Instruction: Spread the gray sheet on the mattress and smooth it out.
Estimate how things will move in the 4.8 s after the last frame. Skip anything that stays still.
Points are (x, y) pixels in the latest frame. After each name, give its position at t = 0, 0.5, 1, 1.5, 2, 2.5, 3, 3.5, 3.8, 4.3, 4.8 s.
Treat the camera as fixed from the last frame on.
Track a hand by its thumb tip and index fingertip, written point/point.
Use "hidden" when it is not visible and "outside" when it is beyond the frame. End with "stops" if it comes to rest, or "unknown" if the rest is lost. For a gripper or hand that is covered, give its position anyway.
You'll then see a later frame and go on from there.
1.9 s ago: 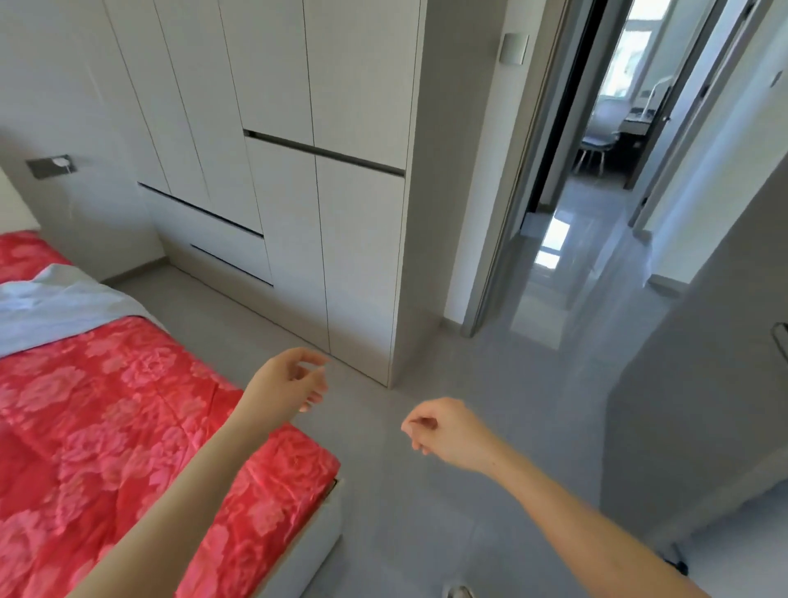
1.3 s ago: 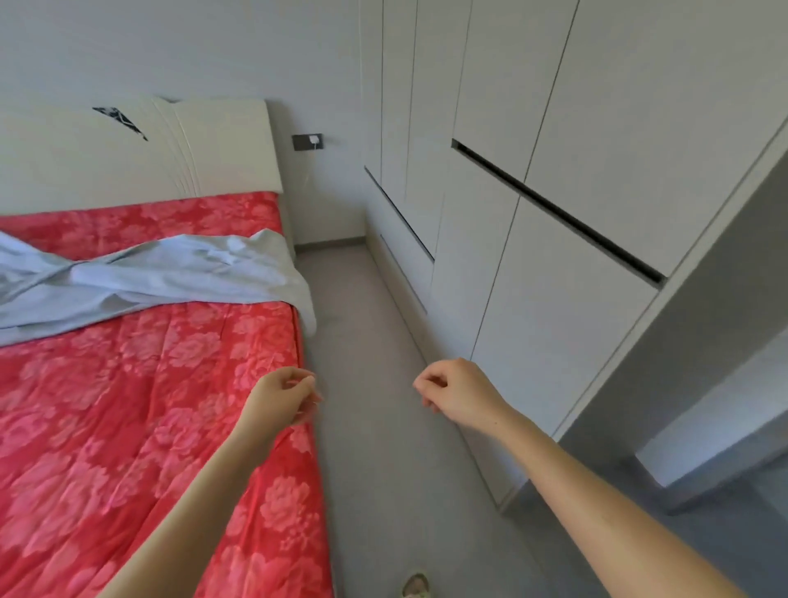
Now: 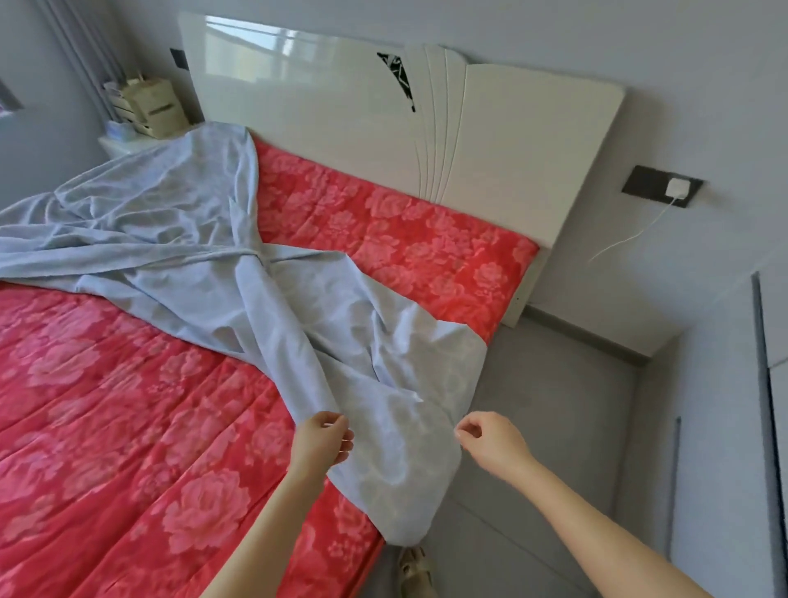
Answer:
gray patterned sheet: (252, 265) (315, 326) (337, 342) (346, 353) (346, 348) (274, 303) (345, 255) (317, 247) (292, 243) (106, 474) (72, 501)
left hand: (342, 422)/(349, 424) (350, 408)/(358, 411) (339, 415)/(350, 414) (313, 470)/(307, 485) (324, 459)/(331, 473) (268, 442)/(281, 452) (261, 227)/(285, 236) (393, 216)/(410, 235) (372, 123)/(442, 150) unknown
right hand: (456, 431)/(452, 438) (401, 393)/(411, 390) (391, 429)/(405, 431) (338, 451)/(348, 460) (329, 468)/(342, 471) (420, 348)/(444, 357) (630, 128)/(628, 132) (401, 226)/(359, 180) (266, 257)/(196, 228) unknown

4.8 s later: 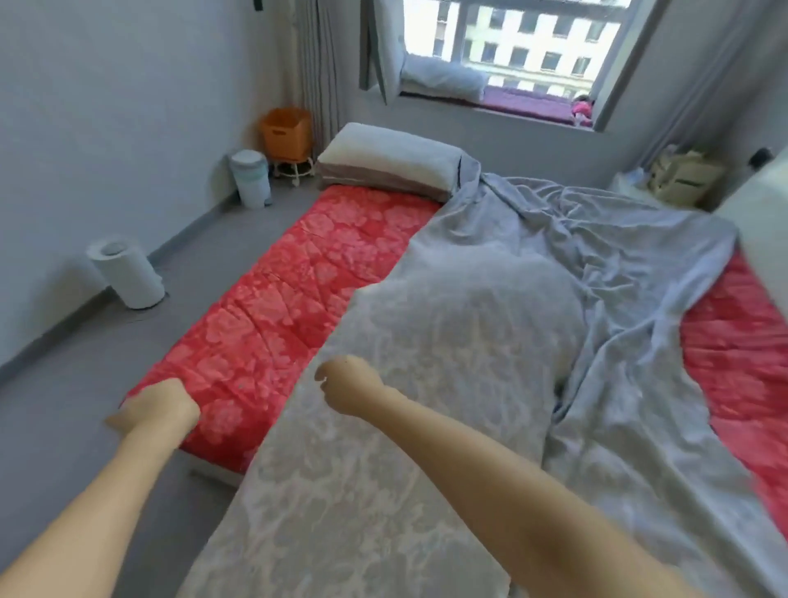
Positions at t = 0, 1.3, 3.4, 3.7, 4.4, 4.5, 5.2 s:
gray patterned sheet: (517, 339) outside outside outside outside outside (707, 380)
left hand: (173, 413)/(170, 401) outside unknown
right hand: (334, 382)/(325, 377) outside outside outside outside outside outside

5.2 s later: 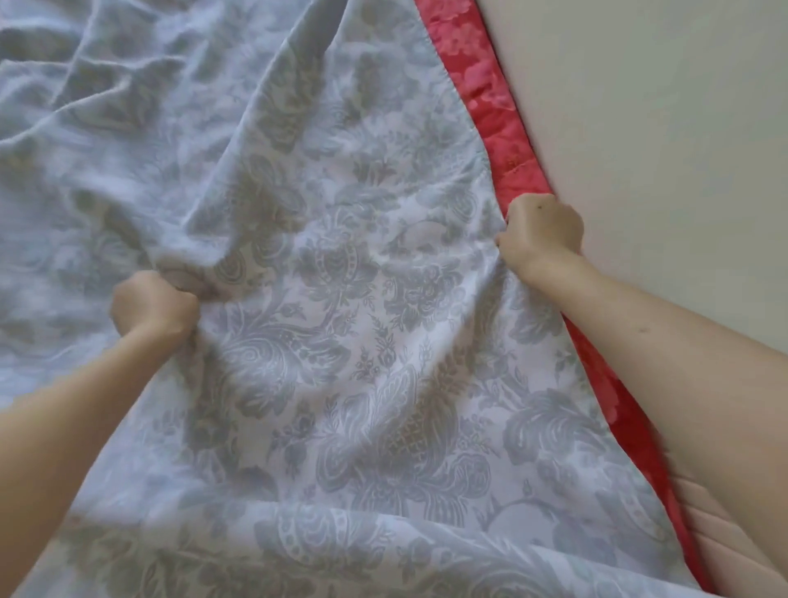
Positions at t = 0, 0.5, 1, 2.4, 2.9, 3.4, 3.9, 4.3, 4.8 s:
gray patterned sheet: (308, 296) (399, 273) (388, 357) outside outside hidden (204, 277) stops
left hand: (177, 300)/(176, 312) (250, 170)/(265, 179) (357, 243)/(371, 209) outside outside outside unknown
right hand: (519, 223)/(520, 221) (645, 34)/(632, 35) (506, 318)/(514, 279) outside outside outside unknown

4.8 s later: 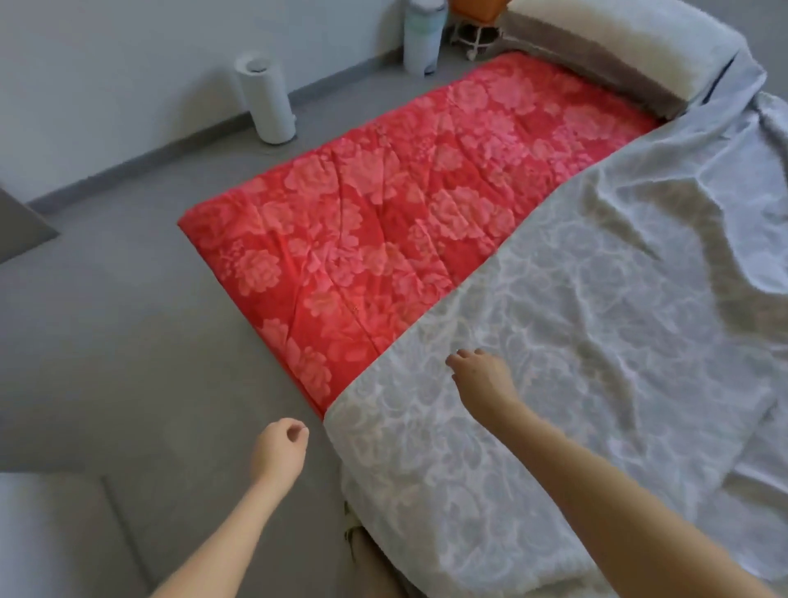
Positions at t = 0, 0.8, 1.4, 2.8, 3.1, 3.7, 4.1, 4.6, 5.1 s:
gray patterned sheet: (616, 345) (471, 356) (373, 216) (377, 108) (377, 108) (383, 155) (393, 158) (409, 101) (413, 114)
left hand: (303, 431)/(304, 429) (254, 268)/(240, 279) (107, 80)/(104, 102) (239, 95)/(240, 103) (295, 118)/(290, 125) (359, 136)/(356, 143) (348, 109)/(350, 108) (329, 77)/(336, 89) unknown
right hand: (463, 371)/(450, 362) (384, 217)/(387, 219) outside (270, 157)/(273, 166) (263, 183)/(263, 206) (224, 213)/(194, 222) (261, 189)/(264, 194) (198, 143)/(194, 151) (202, 141)/(201, 150)

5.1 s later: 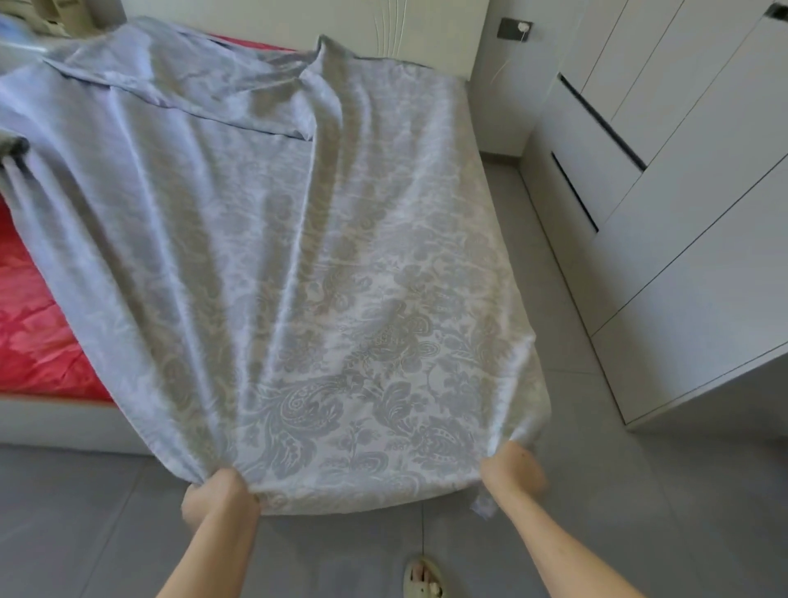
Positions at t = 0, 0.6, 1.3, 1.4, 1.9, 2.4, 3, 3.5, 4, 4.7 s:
gray patterned sheet: (289, 240) (340, 260) (398, 301) (397, 295) (306, 183) (306, 183) (306, 183) (306, 183) (241, 227) (228, 227)
right hand: (500, 459)/(504, 458) (545, 474)/(546, 487) (552, 450)/(548, 453) (548, 446)/(544, 455) (467, 271)/(470, 283) (147, 185)/(163, 201) outside (73, 261)/(107, 245) (160, 294)/(154, 298) (107, 333)/(111, 337)

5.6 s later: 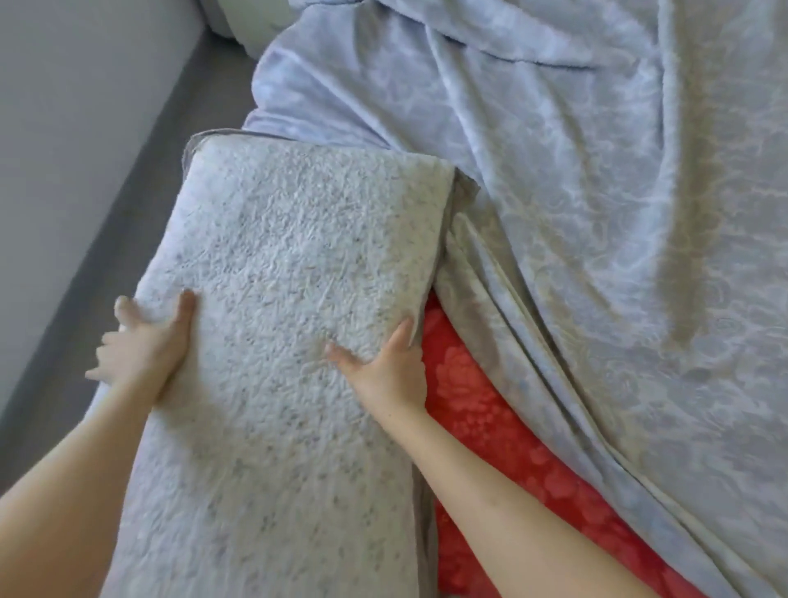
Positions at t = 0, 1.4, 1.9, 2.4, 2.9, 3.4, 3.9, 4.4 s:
white floral pillow with gray trim: (283, 364) outside stops
white floral pillow with gray trim: (411, 519) (411, 519) (411, 519) (293, 385) (273, 400) (348, 512) outside outside
left hand: (194, 291)/(129, 302) outside (444, 380)/(404, 370) (228, 363)/(169, 367) (177, 344)/(117, 338) (156, 248)/outside outside outside
right hand: (330, 343)/(411, 312) outside (630, 368)/(618, 330) (326, 363)/(392, 330) (325, 360)/(369, 321) (535, 331)/(570, 281) outside outside

